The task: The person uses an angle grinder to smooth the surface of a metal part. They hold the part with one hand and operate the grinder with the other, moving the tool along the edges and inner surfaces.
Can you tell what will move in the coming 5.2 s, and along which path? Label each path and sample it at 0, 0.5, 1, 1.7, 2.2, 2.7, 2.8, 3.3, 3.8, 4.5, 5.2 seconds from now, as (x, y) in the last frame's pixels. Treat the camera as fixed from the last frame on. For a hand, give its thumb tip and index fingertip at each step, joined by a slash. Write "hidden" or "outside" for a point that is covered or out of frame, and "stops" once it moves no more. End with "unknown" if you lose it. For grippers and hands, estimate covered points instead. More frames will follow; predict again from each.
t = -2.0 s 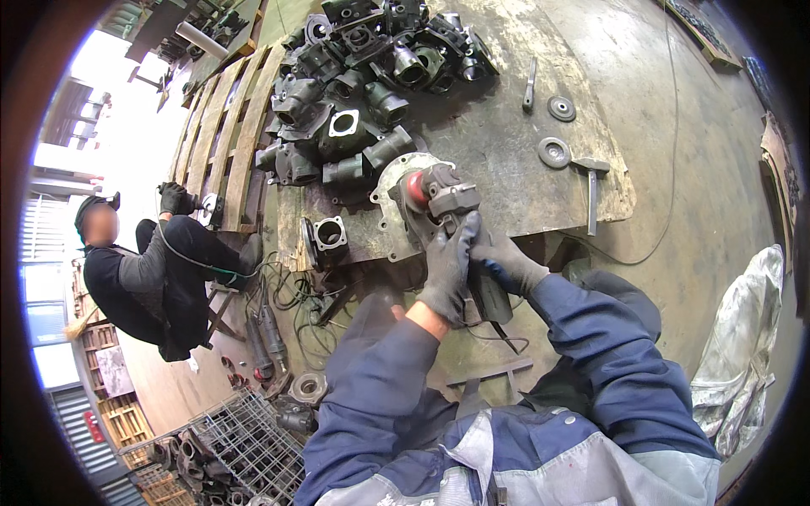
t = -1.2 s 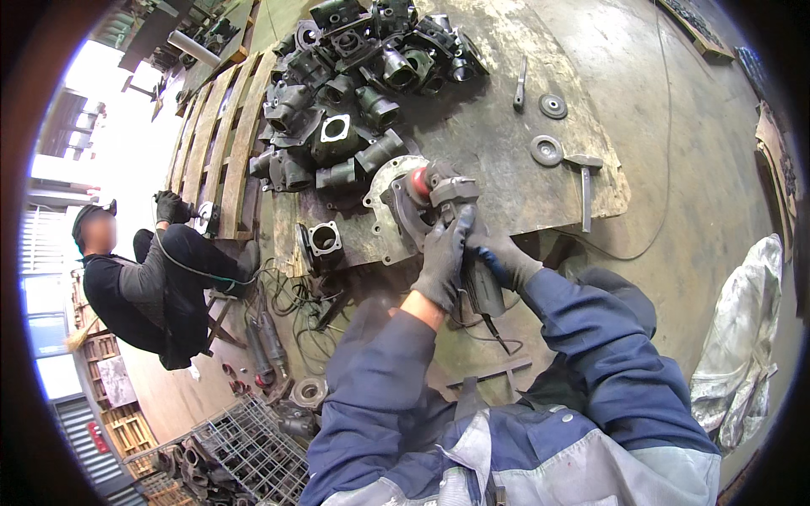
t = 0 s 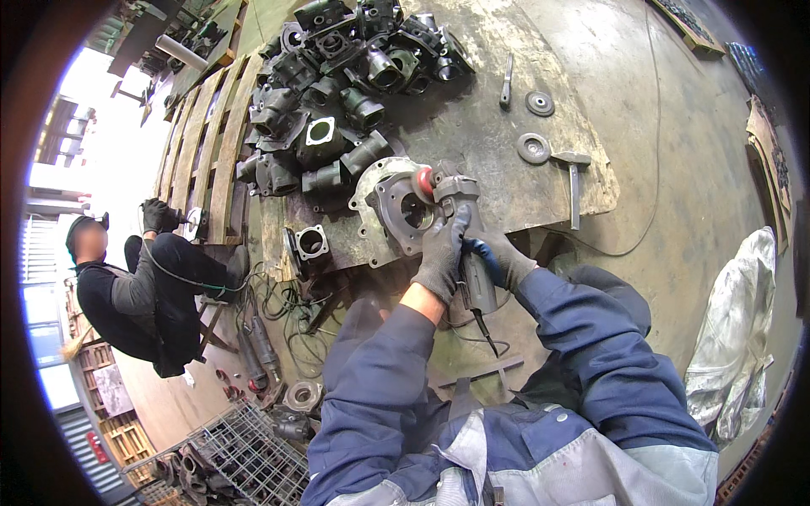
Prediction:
gray angle grinder with red wire brush: (466, 225) (470, 227) (478, 239) (463, 226) (454, 230) (448, 243) (444, 236) (463, 273) (470, 281) (476, 281) (478, 278)
left hand: (461, 213)/(467, 215) (468, 218)/(470, 211) (474, 224)/(478, 222) (458, 210)/(465, 210) (450, 213)/(452, 211) (451, 228)/(451, 227) (450, 220)/(448, 217) (478, 274)/(474, 265) (482, 283)/(480, 276) (488, 283)/(485, 277) (491, 275)/(488, 271)
right hand: (462, 251)/(455, 239) (468, 241)/(458, 242) (473, 254)/(464, 243) (456, 250)/(452, 241) (451, 254)/(442, 238) (449, 259)/(438, 238) (448, 256)/(437, 239) (469, 308)/(460, 284) (470, 315)/(465, 295) (474, 316)/(468, 292) (476, 309)/(473, 287)

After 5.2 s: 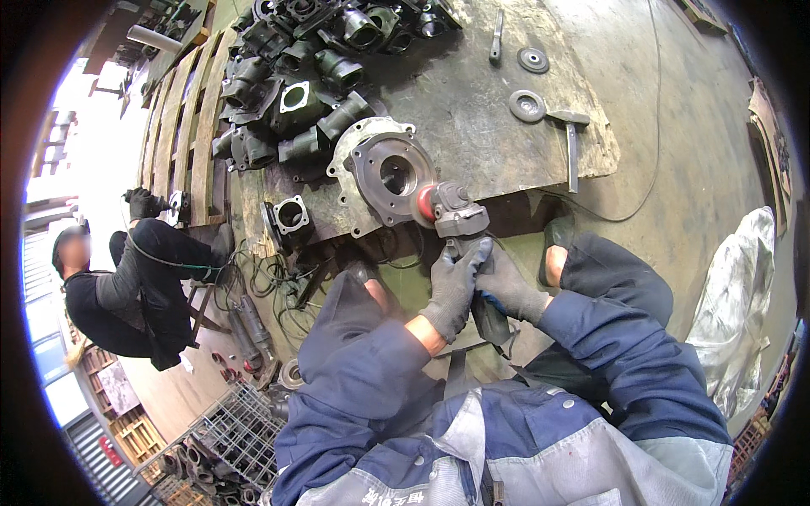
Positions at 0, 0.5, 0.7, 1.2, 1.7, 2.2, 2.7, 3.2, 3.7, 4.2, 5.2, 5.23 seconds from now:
gray angle grinder with red wire brush: (470, 245) (488, 239) (481, 244) (473, 240) (474, 231) (476, 234) (470, 244) (459, 232) (462, 207) (449, 190) (434, 211) (433, 212)
left hand: (484, 242)/(481, 238) (504, 232)/(500, 233) (497, 240)/(491, 240) (486, 233)/(481, 235) (482, 221)/(480, 224) (483, 225)/(481, 228) (480, 242)/(474, 241) (464, 230)/(466, 226) (466, 195)/(467, 200) (441, 171)/(453, 177) (435, 207)/(437, 204) (434, 205)/(437, 202)
right hand: (468, 279)/(464, 255) (480, 265)/(479, 244) (478, 278)/(472, 257) (474, 270)/(462, 252) (470, 252)/(462, 244) (471, 258)/(460, 247) (460, 273)/(455, 256) (446, 261)/(444, 249) (450, 226)/(446, 214) (441, 215)/(435, 197) (424, 233)/(417, 221) (424, 233)/(418, 220)

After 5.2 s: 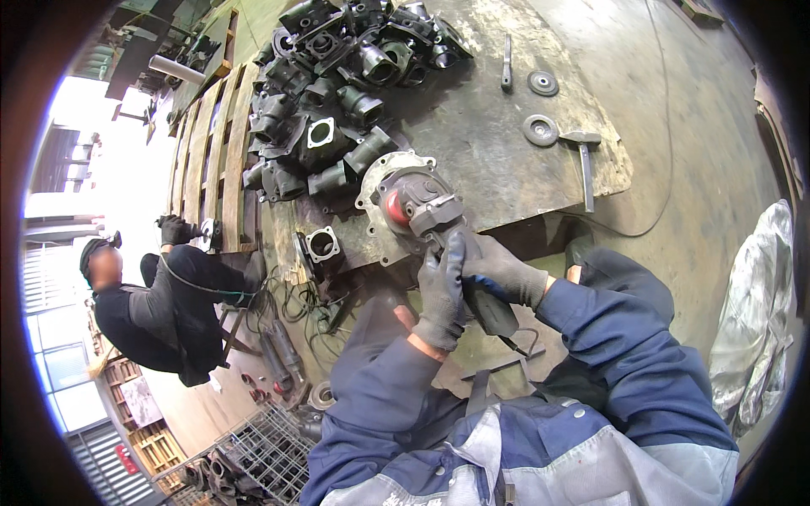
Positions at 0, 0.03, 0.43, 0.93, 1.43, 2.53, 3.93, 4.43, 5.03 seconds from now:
gray angle grinder with red wire brush: (456, 240) (455, 241) (452, 240) (460, 263) (477, 274) (504, 256) (470, 239) (462, 230) (466, 221)
left hand: (456, 236)/(458, 233) (454, 235)/(458, 232) (451, 236)/(455, 230) (471, 265)/(470, 258) (492, 276)/(486, 270) (515, 250)/(512, 249) (473, 227)/(473, 229) (455, 218)/(466, 222) (459, 213)/(471, 211)
right hand: (447, 261)/(441, 250) (447, 260)/(441, 249) (445, 266)/(441, 251) (464, 298)/(453, 270) (480, 310)/(473, 285) (502, 286)/(497, 262) (468, 258)/(458, 247) (458, 246)/(448, 235) (467, 245)/(459, 231)

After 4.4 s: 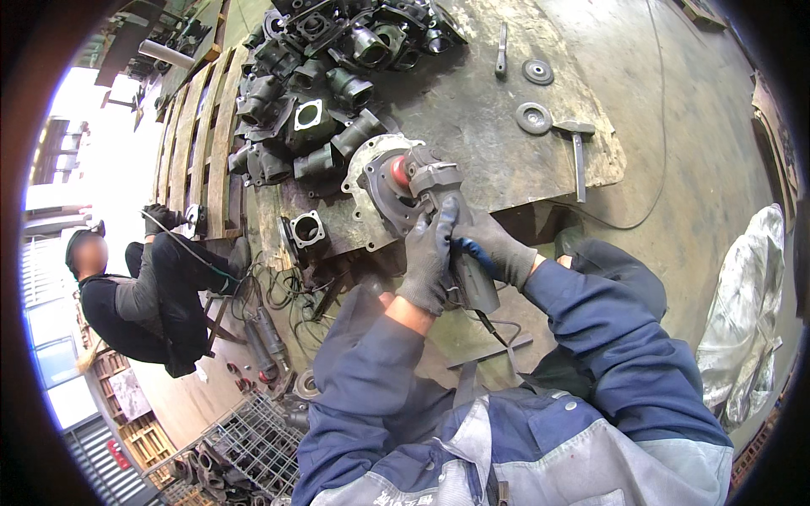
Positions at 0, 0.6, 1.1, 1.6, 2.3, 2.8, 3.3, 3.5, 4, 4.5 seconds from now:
gray angle grinder with red wire brush: (451, 215) (455, 205) (463, 225) (456, 249) (457, 249) (447, 228) (455, 203) (458, 205) (467, 220) (465, 234)
left hand: (444, 201)/(455, 207) (449, 196)/(461, 195) (465, 218)/(463, 214) (472, 250)/(460, 241) (471, 251)/(461, 239) (449, 227)/(455, 221) (445, 204)/(464, 199) (449, 206)/(465, 201) (470, 219)/(468, 214) (470, 237)/(465, 230)
right hand: (447, 231)/(436, 219) (456, 230)/(448, 215) (456, 241)/(451, 232) (451, 276)/(449, 251) (454, 274)/(453, 250) (442, 249)/(442, 227) (451, 232)/(445, 215) (462, 227)/(450, 220) (465, 240)/(458, 233) (459, 260)/(453, 240)

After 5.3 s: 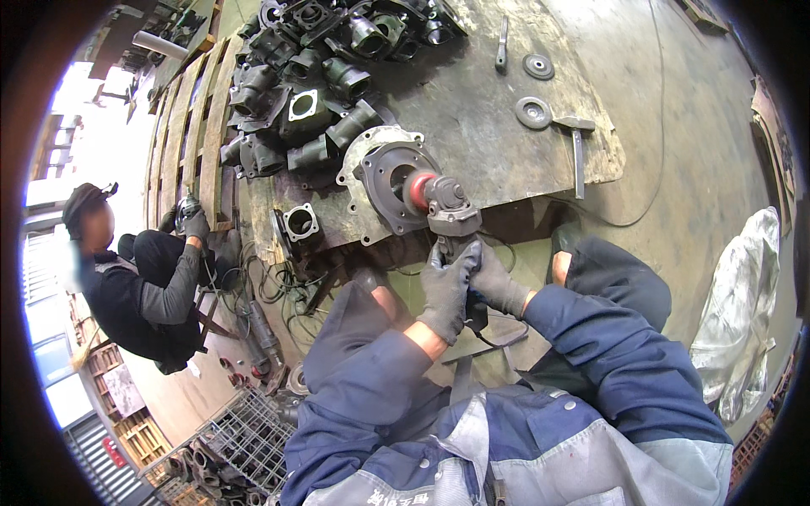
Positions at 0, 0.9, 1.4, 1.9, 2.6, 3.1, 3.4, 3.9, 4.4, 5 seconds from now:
gray angle grinder with red wire brush: (459, 242) (463, 228) (460, 219) (456, 219) (455, 219) (461, 231) (459, 225) (452, 221) (457, 230) (453, 243)
left hand: (475, 249)/(460, 236) (476, 231)/(464, 224) (466, 216)/(459, 209) (460, 216)/(457, 210) (457, 216)/(459, 209) (462, 232)/(465, 226) (461, 223)/(460, 218) (450, 219)/(452, 213) (460, 230)/(457, 223) (471, 245)/(454, 235)
right hand: (445, 274)/(451, 237) (459, 256)/(455, 233) (454, 234)/(446, 227) (453, 232)/(446, 227) (452, 226)/(446, 216) (460, 250)/(454, 239) (457, 247)/(450, 232) (446, 238)/(441, 228) (450, 253)/(446, 234) (452, 267)/(451, 242)

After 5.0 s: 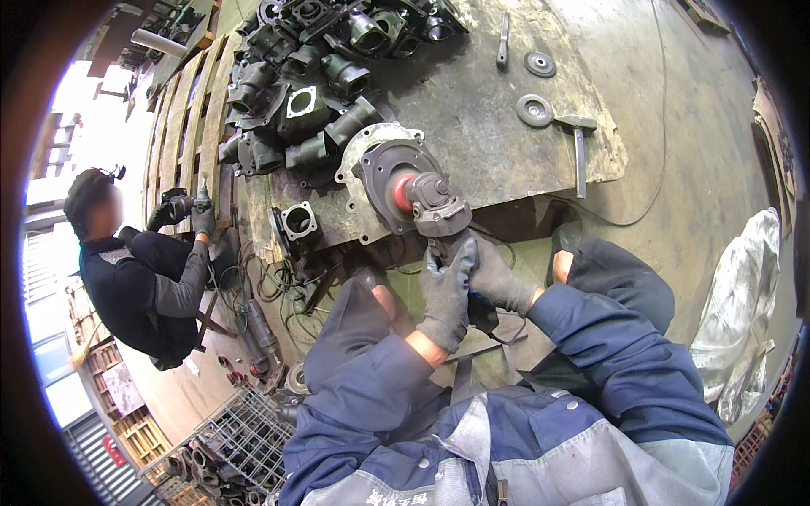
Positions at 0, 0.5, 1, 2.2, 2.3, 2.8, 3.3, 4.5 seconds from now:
gray angle grinder with red wire brush: (453, 243) (463, 236) (465, 216) (545, 171) (549, 170) (552, 176) (535, 180) (550, 177)
left hand: (471, 245)/(454, 234) (478, 240)/(466, 231) (469, 216)/(464, 210) (375, 185)/(373, 184) (360, 190)/(363, 186) (357, 202)/(355, 201) (364, 209)/(363, 208) (383, 189)/(373, 195)
right hand: (451, 267)/(451, 241) (455, 264)/(454, 241) (463, 228)/(451, 226) (540, 184)/(516, 181) (546, 186)/(520, 182) (548, 190)/(523, 183) (530, 195)/(513, 190) (543, 191)/(524, 183)

